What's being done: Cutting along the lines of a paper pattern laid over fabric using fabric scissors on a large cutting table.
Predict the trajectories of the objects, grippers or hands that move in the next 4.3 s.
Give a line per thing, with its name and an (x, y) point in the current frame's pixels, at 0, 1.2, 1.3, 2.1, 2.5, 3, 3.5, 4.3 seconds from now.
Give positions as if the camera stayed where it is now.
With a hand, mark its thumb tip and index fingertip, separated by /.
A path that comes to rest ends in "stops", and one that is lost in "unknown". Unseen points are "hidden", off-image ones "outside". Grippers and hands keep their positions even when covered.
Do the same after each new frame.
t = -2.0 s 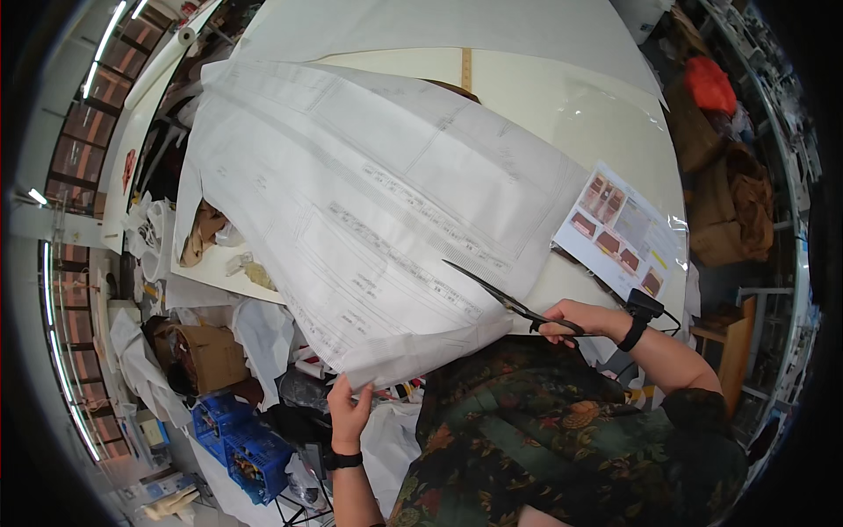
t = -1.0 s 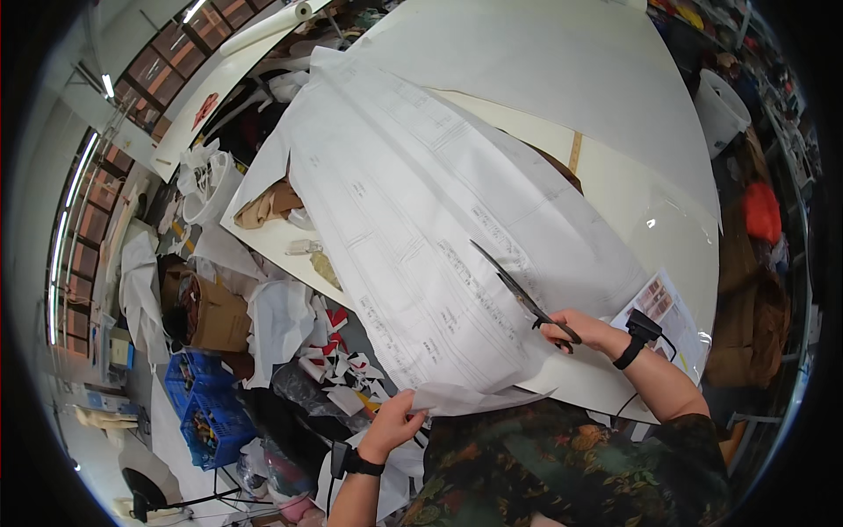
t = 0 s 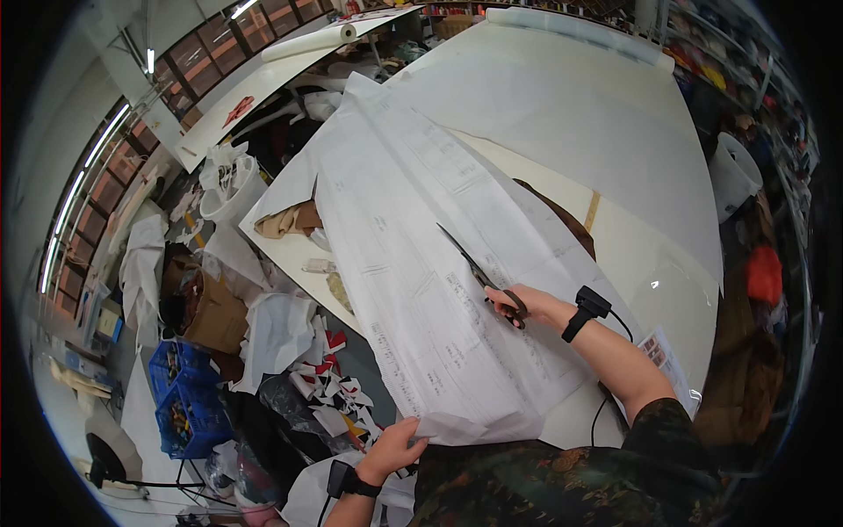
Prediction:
black fabric scissors: (482, 277) (430, 223) (429, 221) (409, 179) (398, 158) (387, 145) (375, 142) (370, 115)
long printed paper pattern piece: (421, 316) (364, 270) (358, 262) (358, 215) (353, 196) (357, 181) (349, 180) (333, 178)
left hand: (428, 445)/(432, 434) (263, 324)/(268, 312) (271, 311)/(278, 298) (302, 194)/(308, 191) (311, 194)/(318, 195) (314, 195)/(319, 196) (315, 199)/(320, 199) (300, 196)/(303, 196)
right hand: (488, 295)/(505, 318) (431, 237)/(452, 260) (431, 234)/(450, 257) (406, 190)/(425, 207) (393, 168)/(412, 183) (387, 152)/(403, 162) (375, 149)/(389, 160) (358, 138)/(377, 142)

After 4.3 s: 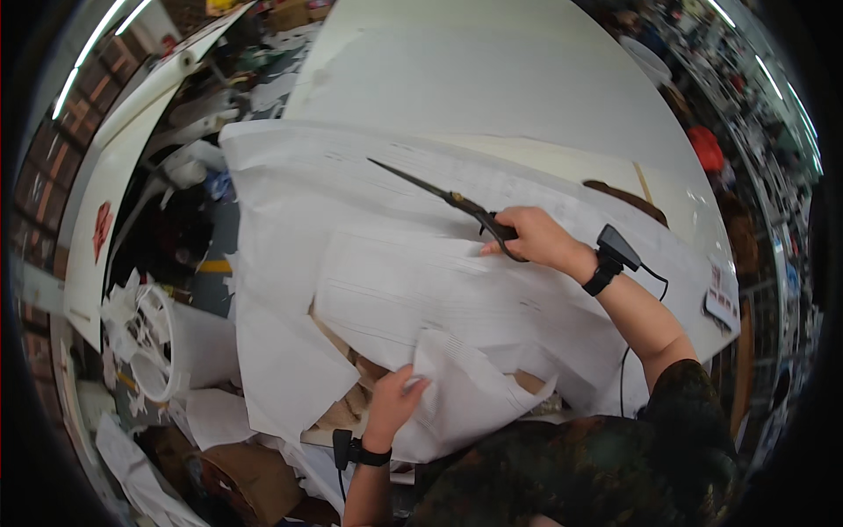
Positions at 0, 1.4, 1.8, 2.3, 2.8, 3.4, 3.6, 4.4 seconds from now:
black fabric scissors: (458, 202) (629, 344) (641, 357) stops
long printed paper pattern piece: (448, 329) (259, 372) (334, 358) (398, 310) (556, 261) (582, 261) (619, 251) (607, 261)
right hand: (487, 261)/(513, 249) (637, 373)/(641, 362) (541, 449)/(549, 408) (519, 448)/(504, 432) (612, 426)/(601, 419) (721, 287)/(722, 287) (732, 255)/(732, 252) (697, 240)/(689, 225)

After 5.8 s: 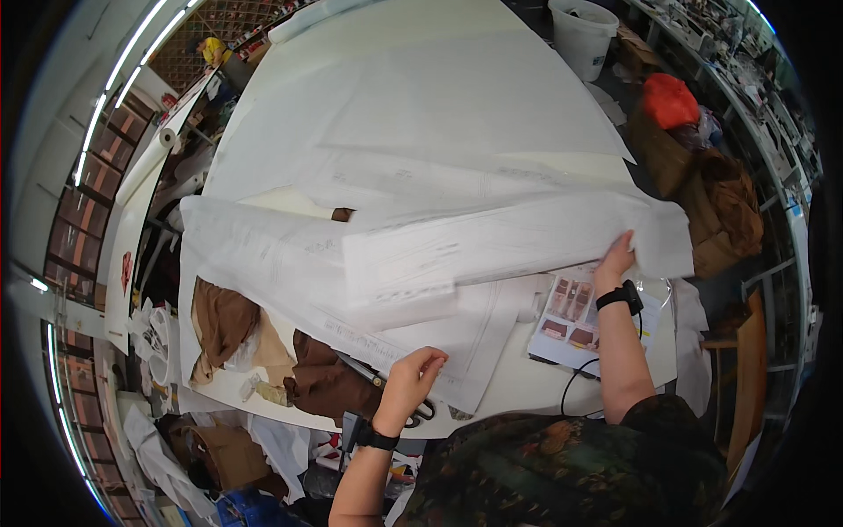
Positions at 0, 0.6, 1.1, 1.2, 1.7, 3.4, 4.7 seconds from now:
black fabric scissors: (375, 378) (375, 378) (375, 378) (375, 378) hidden (360, 435) (207, 342)
large printed paper pattern sheet: (316, 270) (316, 270) (289, 309) (286, 300) (282, 315) (319, 272) (307, 259)
long printed paper pattern piece: (507, 244) (506, 209) (488, 196) stops
wide blank paper offcut: hidden hidden hidden hidden hidden (194, 361) (163, 336)
left hand: (442, 365)/(442, 361) (389, 374)/(380, 367) (335, 317)/(320, 304) (321, 308)/(310, 293) (282, 386)/(270, 355) (228, 367)/(225, 359) (182, 339)/(180, 331)
right hand: (630, 232)/(632, 232) (632, 239)/(623, 238) (447, 360)/(447, 330) (440, 340)/(446, 310) (539, 312)/(557, 317) (411, 457)/(424, 465) (229, 365)/(252, 382)

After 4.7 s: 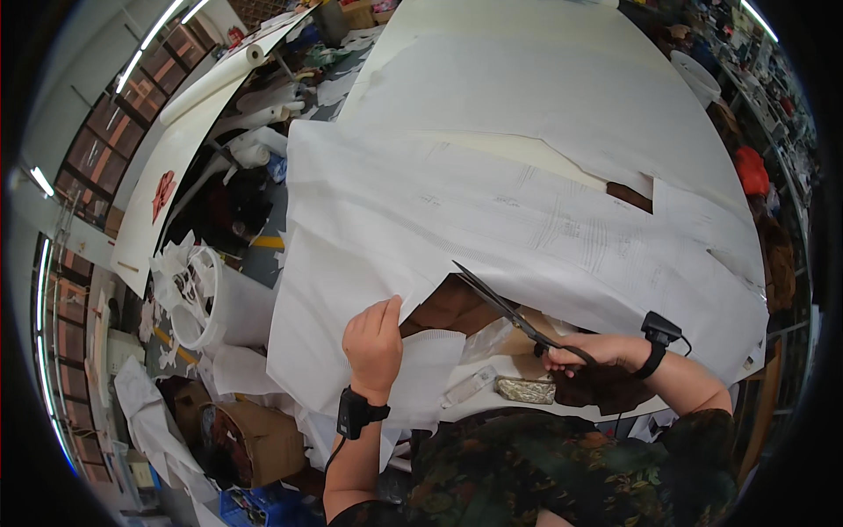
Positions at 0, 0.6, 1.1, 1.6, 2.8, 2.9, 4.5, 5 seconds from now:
black fabric scissors: (520, 323) (493, 301) (426, 284) (380, 258) (325, 278) (324, 279) (385, 306) (346, 356)
large printed paper pattern sheet: (527, 231) (525, 212) (488, 188) (488, 188) (488, 188) (488, 188) (488, 188) (470, 247)
wide blank paper offcut: (336, 310) (351, 342) (323, 352) (317, 338) (271, 344) (271, 344) (245, 448) hidden
left hand: (391, 319)/(395, 303) (432, 365)/(432, 346) (418, 375)/(419, 359) (407, 384)/(408, 370) (305, 421)/(297, 419) (305, 422)/(297, 419) outside (303, 322)/(304, 302)
right hand: (549, 356)/(556, 377) (529, 330)/(552, 340) (456, 313)/(504, 311) (401, 283)/(448, 279) (334, 287)/(371, 306) (333, 287)/(369, 305) (394, 342)/(427, 333) (357, 393)/(381, 402)

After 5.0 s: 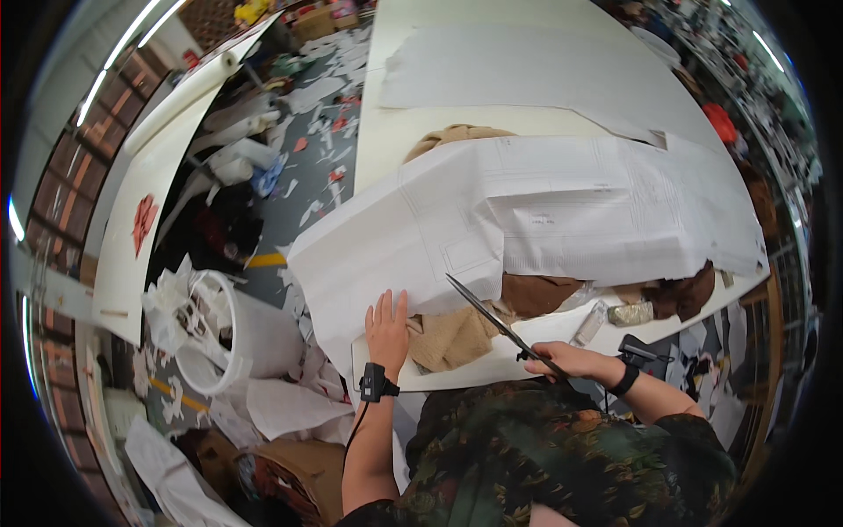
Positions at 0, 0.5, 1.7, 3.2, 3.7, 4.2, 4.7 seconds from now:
black fabric scissors: (507, 332) (428, 350) (395, 317) (381, 240) (356, 268) (354, 269) (363, 279)
large printed paper pattern sheet: (527, 217) (541, 205) (544, 224) (560, 226) stops
narrow blank paper offcut: hidden (296, 240) (329, 281) (283, 240) (272, 237) (289, 245) (304, 243)
left hand: (402, 324)/(404, 298) (331, 233)/(333, 226) (390, 347)/(403, 341) (225, 237)/(225, 236) (234, 250)/(232, 247) (232, 255)/(219, 241) (344, 264)/(348, 244)
right hand: (523, 370)/(534, 375) (458, 401)/(465, 407) (416, 364)/(434, 385) (412, 269)/(440, 299) (386, 303)/(412, 327) (380, 313)/(396, 335) (385, 319)/(399, 349)

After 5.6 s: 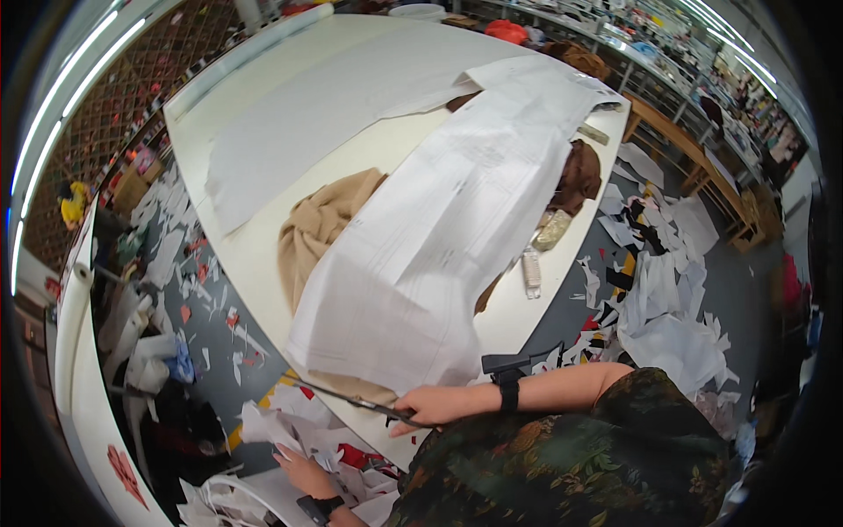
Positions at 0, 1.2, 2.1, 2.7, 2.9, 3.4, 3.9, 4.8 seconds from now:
black fabric scissors: (362, 403) (550, 235) (554, 210) (554, 210) hidden hidden hidden hidden
large printed paper pattern sheet: (454, 211) (459, 175) (438, 142) (492, 93) (501, 150) (460, 199) (445, 226) (481, 192)
left hand: (306, 460)/(283, 446) (395, 310)/(390, 296) (217, 235)/(210, 240) (262, 523)/(211, 507) (453, 418)/(425, 429) (498, 417)/(496, 412) (422, 424)/(417, 416) (381, 376)/(374, 377)
right hand: (391, 438)/(415, 429) (565, 255)/(562, 243) (523, 65)/(516, 70) (611, 13)/(598, 7) (641, 80)/(629, 74) (621, 186)/(617, 189) (585, 198)/(582, 203) (524, 292)/(509, 280)

